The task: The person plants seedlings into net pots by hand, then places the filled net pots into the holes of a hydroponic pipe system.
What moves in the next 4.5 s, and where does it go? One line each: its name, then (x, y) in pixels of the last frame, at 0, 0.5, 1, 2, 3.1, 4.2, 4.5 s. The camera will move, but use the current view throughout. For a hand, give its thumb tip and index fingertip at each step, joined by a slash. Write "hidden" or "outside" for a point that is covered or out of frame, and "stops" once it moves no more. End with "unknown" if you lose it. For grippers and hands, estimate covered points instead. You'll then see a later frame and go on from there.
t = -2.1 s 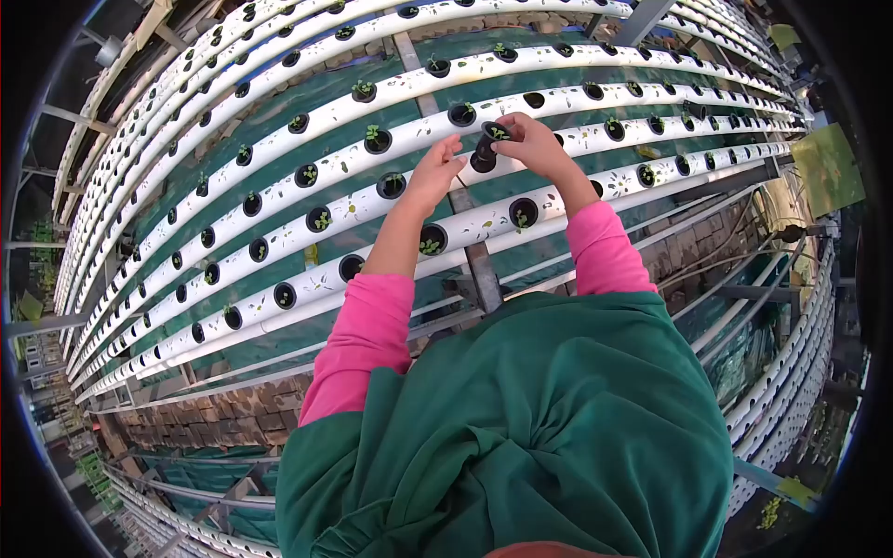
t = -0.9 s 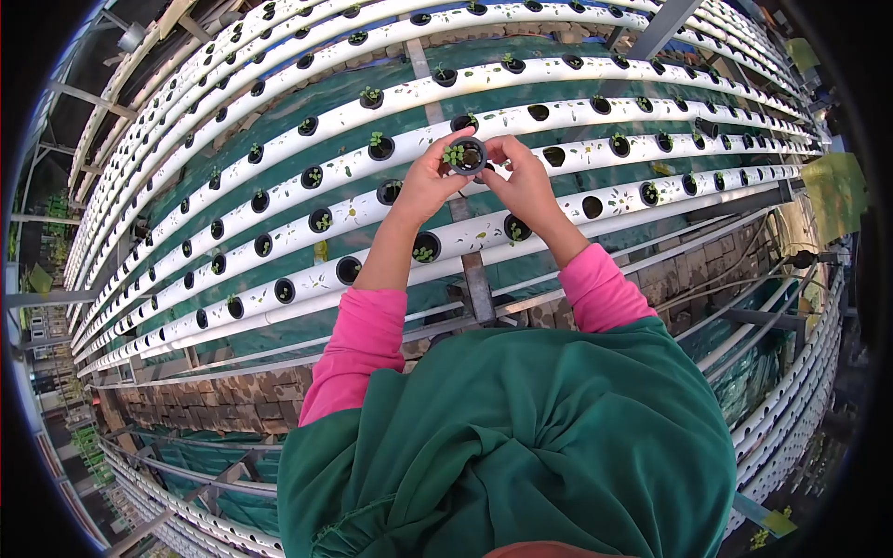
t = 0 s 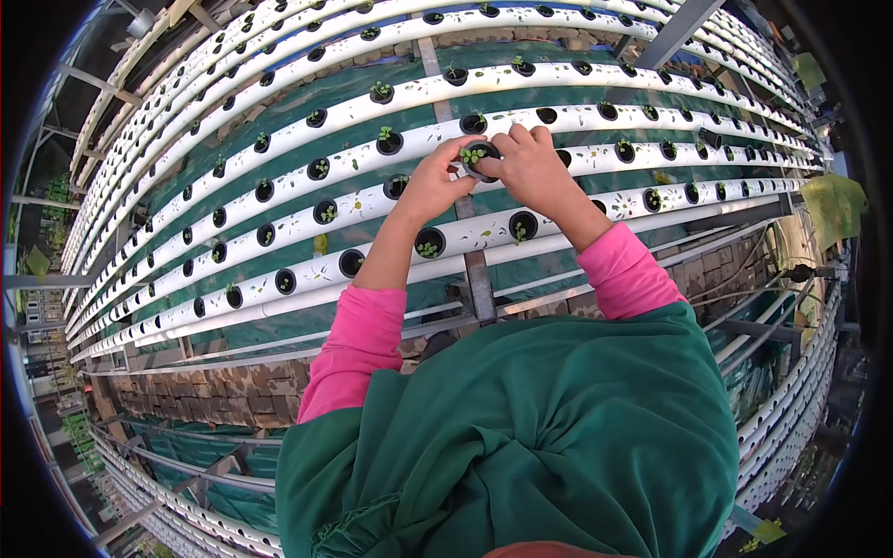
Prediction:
black net pot with seedling: (480, 160) (478, 159) (475, 158) (553, 103) (546, 114) stops
black net pot with seedling: (456, 77) (456, 77) (456, 77) (456, 77) (456, 73) (481, 112) (482, 110)
left hand: (474, 182)/(482, 139) (472, 177)/(480, 137) (469, 174)/(477, 135) (477, 166)/(467, 130) (469, 158)/(458, 134) (471, 148)/(459, 128) (486, 135)/(470, 107)
right hand: (499, 170)/(486, 171) (501, 167)/(491, 161) (497, 168)/(487, 160) (560, 111)/(559, 104) (472, 95)/(465, 82) (500, 113)/(497, 107) (499, 127)/(494, 115)

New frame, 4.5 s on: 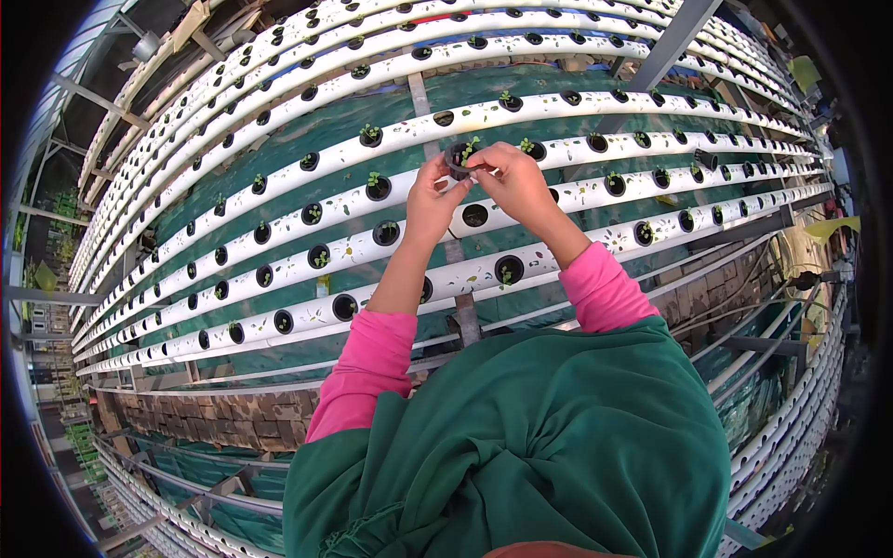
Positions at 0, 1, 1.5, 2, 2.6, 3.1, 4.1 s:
black net pot with seedling: (462, 158) (432, 157) (508, 182) (551, 193) stops
black net pot with seedling: (508, 269) (508, 269) (508, 269) (508, 269) (508, 269) (586, 235) (483, 203)
left hand: (468, 182)/(452, 153) (440, 175)/(438, 153) (509, 204)/(504, 190) (517, 216)/(512, 191) (496, 219)/(490, 199) (519, 226)/(514, 206) (489, 212)/(486, 207)
right hand: (478, 175)/(472, 164) (450, 179)/(451, 173) (529, 193)/(526, 174) (563, 206)/(560, 198) (517, 288)/(504, 251) (585, 245)/(576, 215) (504, 227)/(501, 219)

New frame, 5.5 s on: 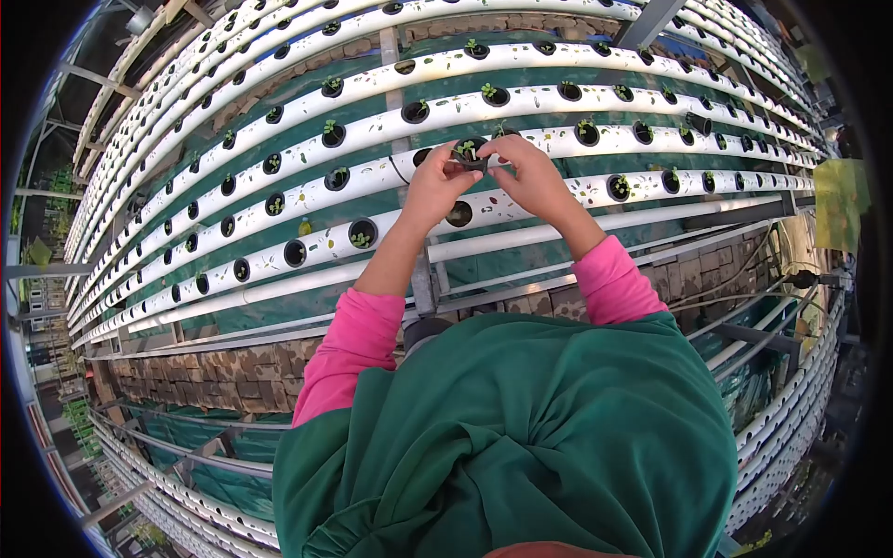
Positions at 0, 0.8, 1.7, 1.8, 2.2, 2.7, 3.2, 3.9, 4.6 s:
black net pot with seedling: (470, 153) (545, 198) stops
black net pot with seedling: (414, 112) (414, 112) (416, 111) (417, 103) (392, 96) (399, 72) (405, 62) stops
black net pot with seedling: (332, 86) (332, 86) (332, 86) (332, 86) (332, 86) (332, 86) (332, 86) (332, 87) (319, 107)
left hand: (479, 176)/(471, 150) (525, 205)/(530, 168) (397, 176)/(381, 149) (395, 174)/(381, 147) (385, 119)/(387, 111) (390, 132)/(384, 123) (387, 152)/(378, 136) (319, 167)/(313, 151) (334, 127)/(322, 106)
right hand: (497, 168)/(490, 148) (575, 189)/(561, 183) (423, 124)/(415, 96) (417, 119)/(417, 89) (398, 100)/(403, 84) (394, 83)/(408, 64) (402, 73)/(411, 45) (337, 95)/(338, 89) (330, 123)/(324, 114)

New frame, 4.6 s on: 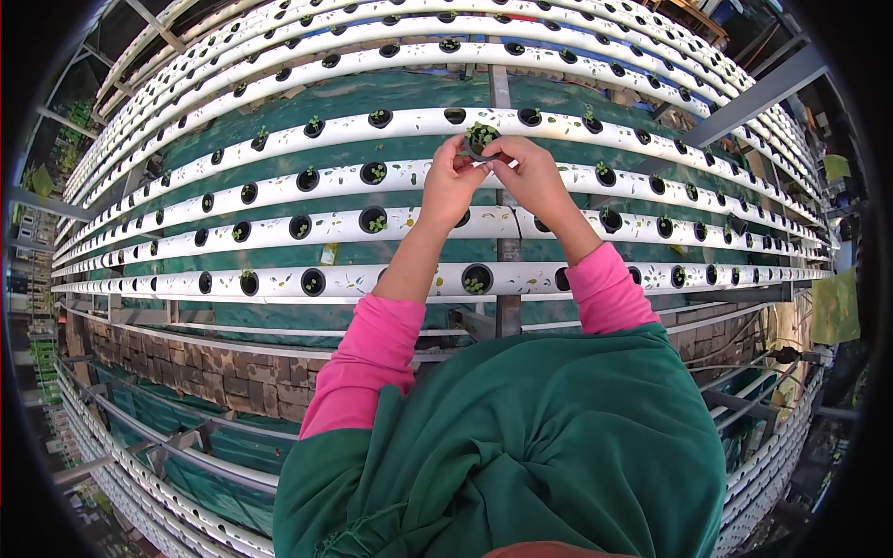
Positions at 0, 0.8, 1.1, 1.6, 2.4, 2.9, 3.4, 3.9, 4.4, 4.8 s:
black net pot with seedling: (481, 141) (505, 144) (503, 138) (533, 157) (558, 168) (557, 167) (552, 159) (538, 164) (540, 172) (540, 172)
left hand: (487, 167)/(473, 138) (504, 154)/(498, 145) (506, 140)/(501, 138) (537, 181)/(523, 150) (557, 190)/(543, 152) (556, 187)/(538, 151) (556, 180)/(539, 149) (489, 173)/(474, 154) (437, 176)/(426, 161) (421, 176)/(417, 161)
right hand: (493, 164)/(489, 152) (529, 178)/(525, 166) (522, 173)/(524, 165) (569, 175)/(576, 155) (572, 188)/(565, 175) (583, 190)/(574, 170) (549, 178)/(553, 145) (536, 180)/(547, 153) (471, 184)/(473, 153) (455, 152)/(469, 137)

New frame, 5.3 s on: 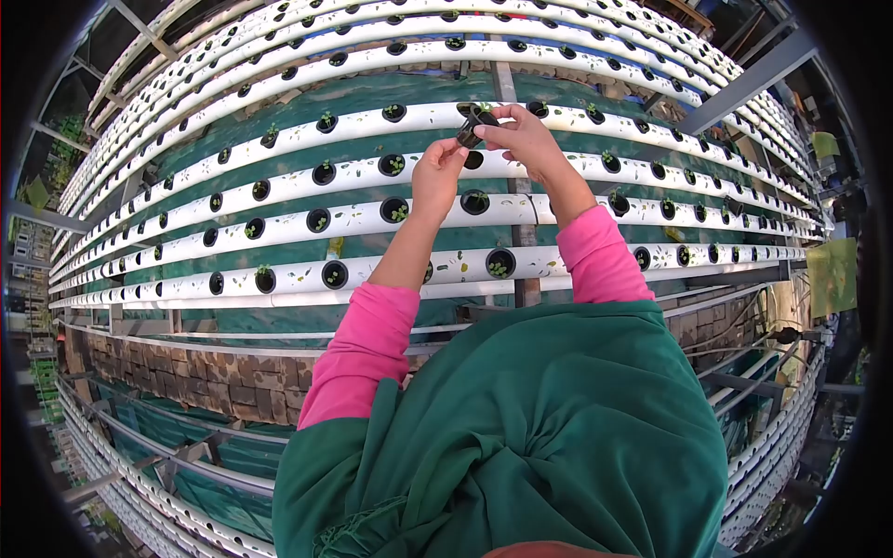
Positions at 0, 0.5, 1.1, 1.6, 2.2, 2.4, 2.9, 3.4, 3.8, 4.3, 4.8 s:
black net pot with seedling: (474, 130) (486, 140) (567, 199) (561, 204) stops
black net pot with seedling: (474, 202) (474, 202) (474, 202) (476, 201) (468, 153) (446, 149) (474, 159) (587, 252) (583, 260) stops
black net pot with seedling: (500, 262) (500, 262) (500, 262) (500, 262) (500, 262) (500, 262) (500, 262) (500, 262) (500, 262) (504, 235) (492, 206)
left hand: (466, 150)/(464, 142) (473, 160)/(474, 153) (473, 181)/(471, 166) (462, 194)/(457, 172) (476, 182)/(470, 165) (454, 160)/(454, 157) (486, 178)/(480, 166) (558, 252)/(553, 222) (528, 219)/(524, 203) (477, 233)/(473, 220) (508, 218)/(499, 207)
right hand: (476, 130)/(490, 119) (489, 144)/(501, 132) (561, 210)/(578, 187) (481, 221)/(487, 190) (468, 178)/(474, 146) (488, 161)/(482, 156) (507, 176)/(509, 146) (598, 259)/(595, 251) (585, 250)/(580, 239) (512, 245)/(503, 222) (514, 208)/(512, 180)

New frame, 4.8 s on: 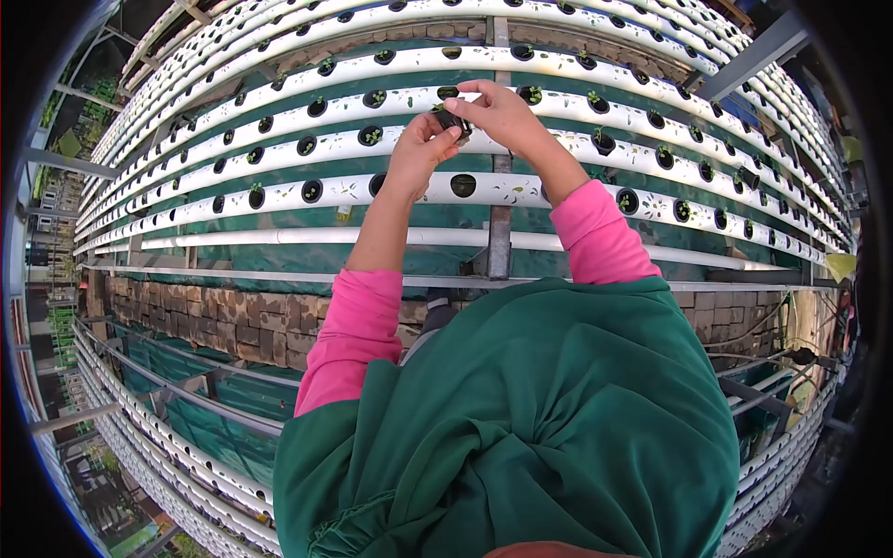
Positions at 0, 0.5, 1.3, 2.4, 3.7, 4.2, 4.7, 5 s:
black net pot with seedling: (449, 124) (442, 115) (421, 89) (439, 47) stops
black net pot with seedling: (374, 98) (374, 98) (374, 98) (374, 98) (322, 96) (327, 93) (333, 86) (337, 81)
left hand: (455, 128)/(452, 123) (449, 119)/(443, 118) (421, 97)/(410, 88) (325, 113)/(326, 103) (298, 94)/(306, 95) (300, 90)/(312, 93) (307, 84)/(318, 85) (310, 78)/(322, 80)
right hand: (448, 110)/(463, 96) (460, 145)/(472, 129) (437, 91)/(434, 72) (386, 97)/(390, 78) (318, 113)/(325, 103) (321, 108)/(326, 102) (327, 99)/(332, 94) (333, 90)/(338, 88)

